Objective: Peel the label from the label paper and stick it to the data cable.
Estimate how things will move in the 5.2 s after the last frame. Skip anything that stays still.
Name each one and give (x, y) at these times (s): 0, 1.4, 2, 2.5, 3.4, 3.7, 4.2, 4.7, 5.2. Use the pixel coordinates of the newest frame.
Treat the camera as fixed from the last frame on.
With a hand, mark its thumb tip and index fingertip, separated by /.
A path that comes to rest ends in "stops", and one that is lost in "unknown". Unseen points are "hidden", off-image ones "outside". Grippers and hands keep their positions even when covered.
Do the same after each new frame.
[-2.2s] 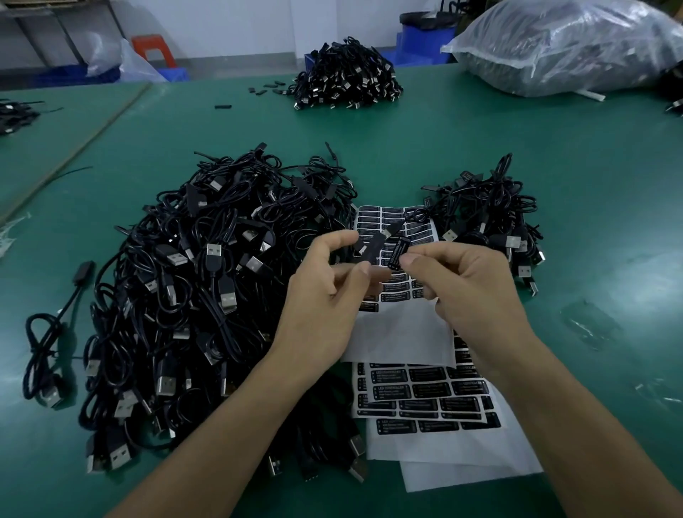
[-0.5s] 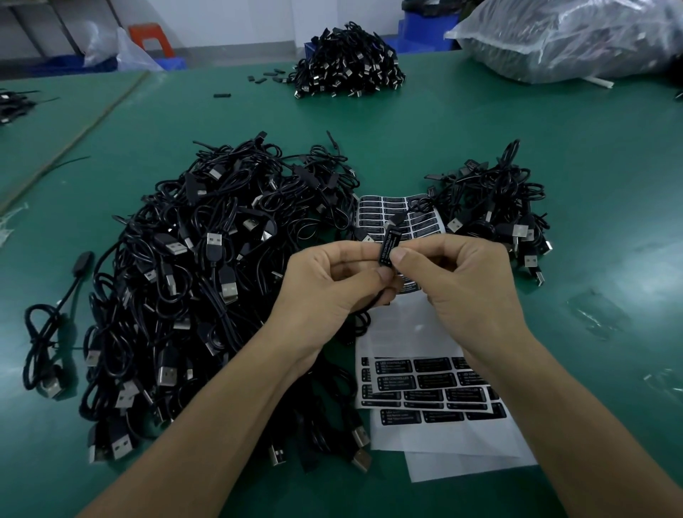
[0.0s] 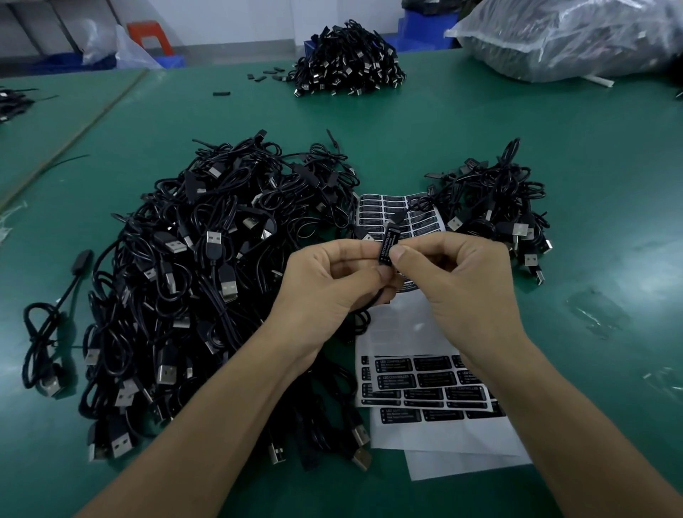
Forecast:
left hand: (389, 274)/(391, 256) (395, 275)/(398, 255) (395, 276)/(390, 257) (396, 278)/(386, 258) (399, 280)/(396, 259) (402, 282)/(395, 261) (401, 278)/(398, 259) (393, 273)/(389, 259) (386, 275)/(384, 258)
right hand: (389, 246)/(389, 248) (390, 249)/(392, 255) (392, 247)/(390, 252) (395, 249)/(392, 254) (395, 249)/(392, 255) (395, 250)/(396, 257) (387, 245)/(397, 259) (390, 244)/(395, 257) (393, 243)/(391, 255)

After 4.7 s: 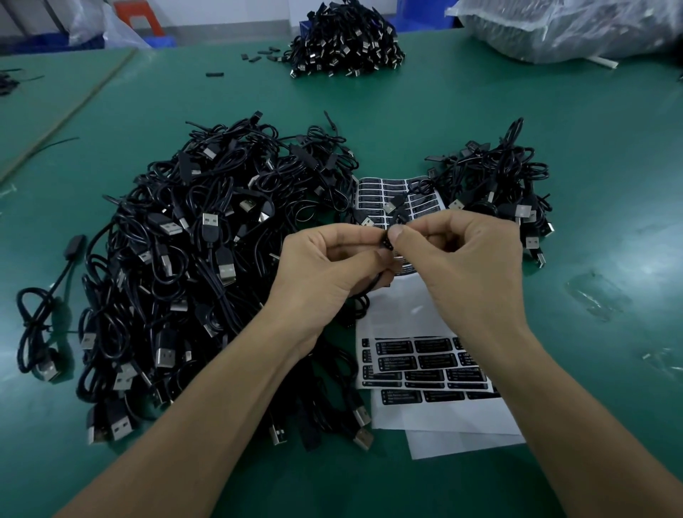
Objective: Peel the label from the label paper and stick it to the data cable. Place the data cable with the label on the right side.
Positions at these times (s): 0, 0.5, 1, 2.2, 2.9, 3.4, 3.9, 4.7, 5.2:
black USB data cable: (369, 287) (367, 289) (367, 290) (370, 288) (367, 269) (403, 254) (506, 147) hidden hidden
black USB data cable: hidden hidden hidden hidden hidden hidden hidden (341, 173) (337, 87)
left hand: (394, 256)/(389, 242) (387, 258)/(385, 241) (388, 257)/(382, 241) (385, 257)/(388, 242) (382, 206)/(387, 218) (239, 136)/(267, 166) (336, 228)/(338, 234) (328, 259)/(323, 255) (343, 222)/(337, 220)
right hand: (391, 226)/(396, 239) (394, 225)/(392, 237) (396, 224)/(393, 236) (390, 227)/(404, 209) (382, 222)/(376, 210) (398, 227)/(408, 184) (493, 126)/(519, 103) (347, 166)/(344, 186) (365, 84)/(352, 79)

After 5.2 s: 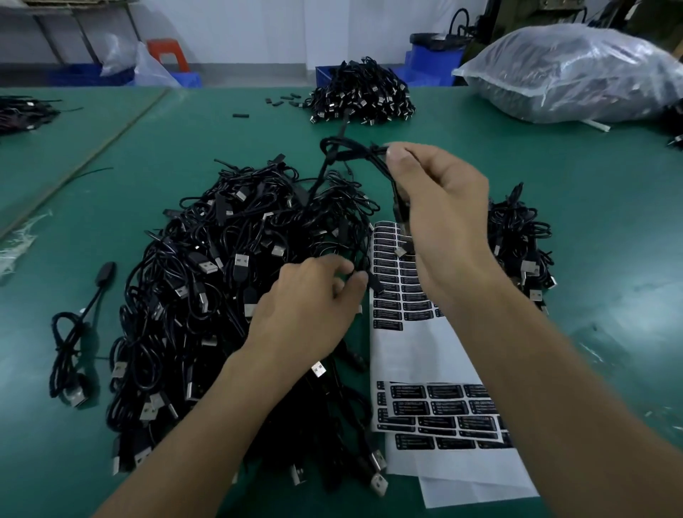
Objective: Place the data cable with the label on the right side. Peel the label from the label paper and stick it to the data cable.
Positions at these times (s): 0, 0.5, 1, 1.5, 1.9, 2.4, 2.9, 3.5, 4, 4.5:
black USB data cable: (368, 155) (383, 245) (362, 264) (401, 241) (405, 262) (409, 278) (321, 289) (363, 354) (370, 397) (369, 403)
black USB data cable: (315, 187) (341, 233) (333, 239) (331, 250) (261, 233) hidden hidden hidden hidden hidden
left hand: (363, 268)/(356, 264) (306, 208)/(326, 212) (334, 225)/(334, 232) (339, 248)/(336, 244) (310, 244)/(256, 220) (387, 264)/(375, 264) (319, 220)/(348, 232) (380, 275)/(383, 291) (401, 321)/(376, 309) (399, 330)/(369, 307)
right hand: (392, 154)/(382, 150) (413, 256)/(403, 258) (373, 274)/(380, 272) (400, 254)/(406, 246) (403, 277)/(413, 257) (405, 286)/(403, 262) (365, 312)/(360, 307) (412, 313)/(427, 260) (411, 308)/(423, 245) (406, 319)/(416, 250)

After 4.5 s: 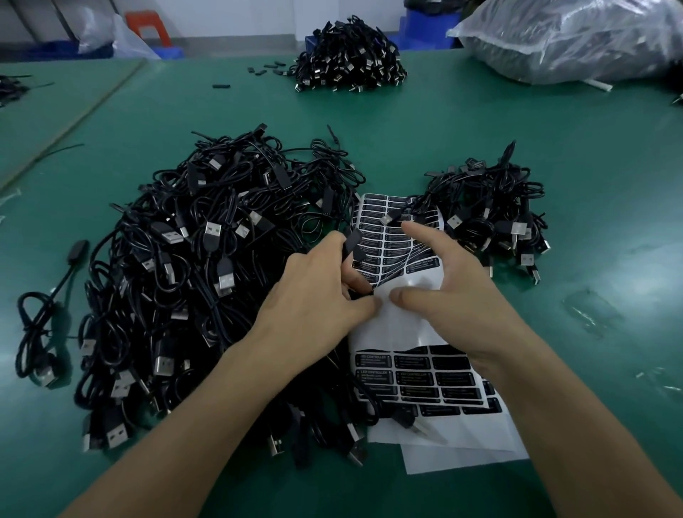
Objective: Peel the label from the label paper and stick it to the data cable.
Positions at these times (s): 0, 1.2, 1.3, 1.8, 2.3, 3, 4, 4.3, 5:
black USB data cable: (352, 374) (346, 372) (346, 373) (349, 369) (355, 361) (375, 365) (376, 367) (375, 369) (381, 373)
white sheet of black labels: (397, 272) (392, 253) (393, 253) (394, 283) stops
small black label: (363, 293) (365, 274) (366, 274) (393, 238) (383, 237) (382, 235) (378, 238) (384, 243) (399, 234)
left hand: (383, 299)/(350, 275) (369, 259)/(319, 252) (367, 259)/(319, 252) (337, 232)/(346, 260) (375, 238)/(384, 259) (371, 259)/(368, 249) (373, 252)/(380, 265) (377, 256)/(384, 268) (388, 276)/(375, 241)
right hand: (392, 288)/(400, 215) (358, 268)/(366, 273) (360, 269)/(366, 279) (397, 241)/(392, 247) (381, 242)/(379, 239) (386, 241)/(381, 242) (390, 237)/(386, 242) (392, 243)/(384, 248) (403, 236)/(400, 251)

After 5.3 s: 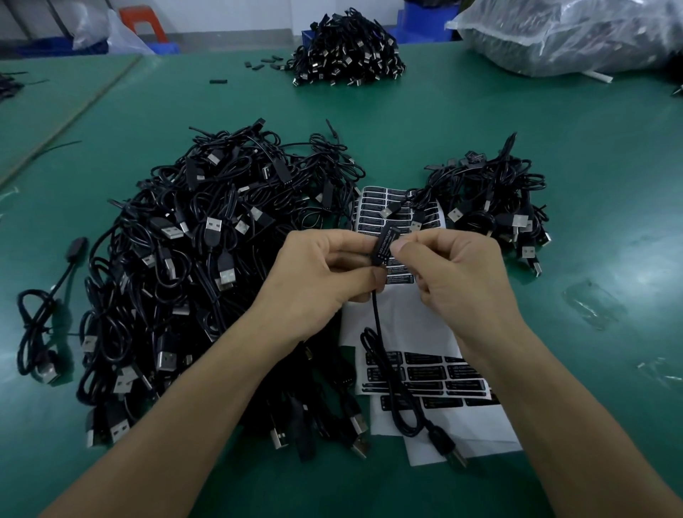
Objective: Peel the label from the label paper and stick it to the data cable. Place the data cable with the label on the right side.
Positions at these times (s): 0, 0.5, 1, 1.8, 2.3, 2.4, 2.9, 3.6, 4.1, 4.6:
black USB data cable: (382, 358) (383, 360) (383, 362) (384, 364) (382, 366) (383, 366) (384, 368) (384, 367) (384, 372) (372, 316)
left hand: (386, 278)/(393, 252) (389, 278)/(381, 260) (389, 278)/(379, 259) (392, 282)/(382, 264) (392, 284)/(385, 265) (394, 284)/(384, 264) (393, 289)/(385, 268) (394, 288)/(388, 267) (388, 263)/(383, 278) (325, 196)/(335, 220)
right hand: (390, 240)/(387, 256) (386, 242)/(384, 255) (385, 242)/(384, 255) (386, 244)/(385, 260) (385, 245)/(386, 262) (386, 246)/(387, 263) (388, 249)/(387, 263) (382, 241)/(391, 251) (395, 228)/(404, 278) (341, 284)/(349, 302)

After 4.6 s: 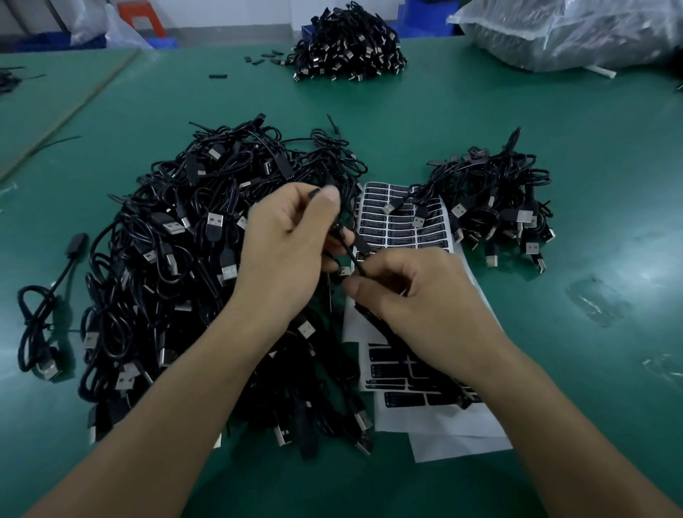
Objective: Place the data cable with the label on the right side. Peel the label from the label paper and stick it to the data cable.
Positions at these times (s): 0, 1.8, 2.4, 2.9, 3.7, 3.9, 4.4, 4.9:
black USB data cable: hidden (284, 177) (356, 242) (321, 289) (402, 208) (410, 206) (422, 206) (422, 199)
white sheet of black labels: (402, 240) (402, 240) (402, 240) (402, 240) (425, 255) (425, 249) stops
left hand: (328, 191)/(338, 215) (370, 259)/(345, 277) (246, 150)/(304, 165) (311, 164)/(356, 191) (412, 225)/(388, 257) (434, 261)/(407, 254) (420, 252)/(399, 251) (431, 269)/(405, 245)
right hand: (344, 280)/(352, 298) (309, 125)/(311, 109) (431, 240)/(452, 241) (454, 243)/(452, 251) (447, 261)/(452, 237) (441, 261)/(455, 240) (434, 262)/(464, 247) (446, 260)/(458, 247)

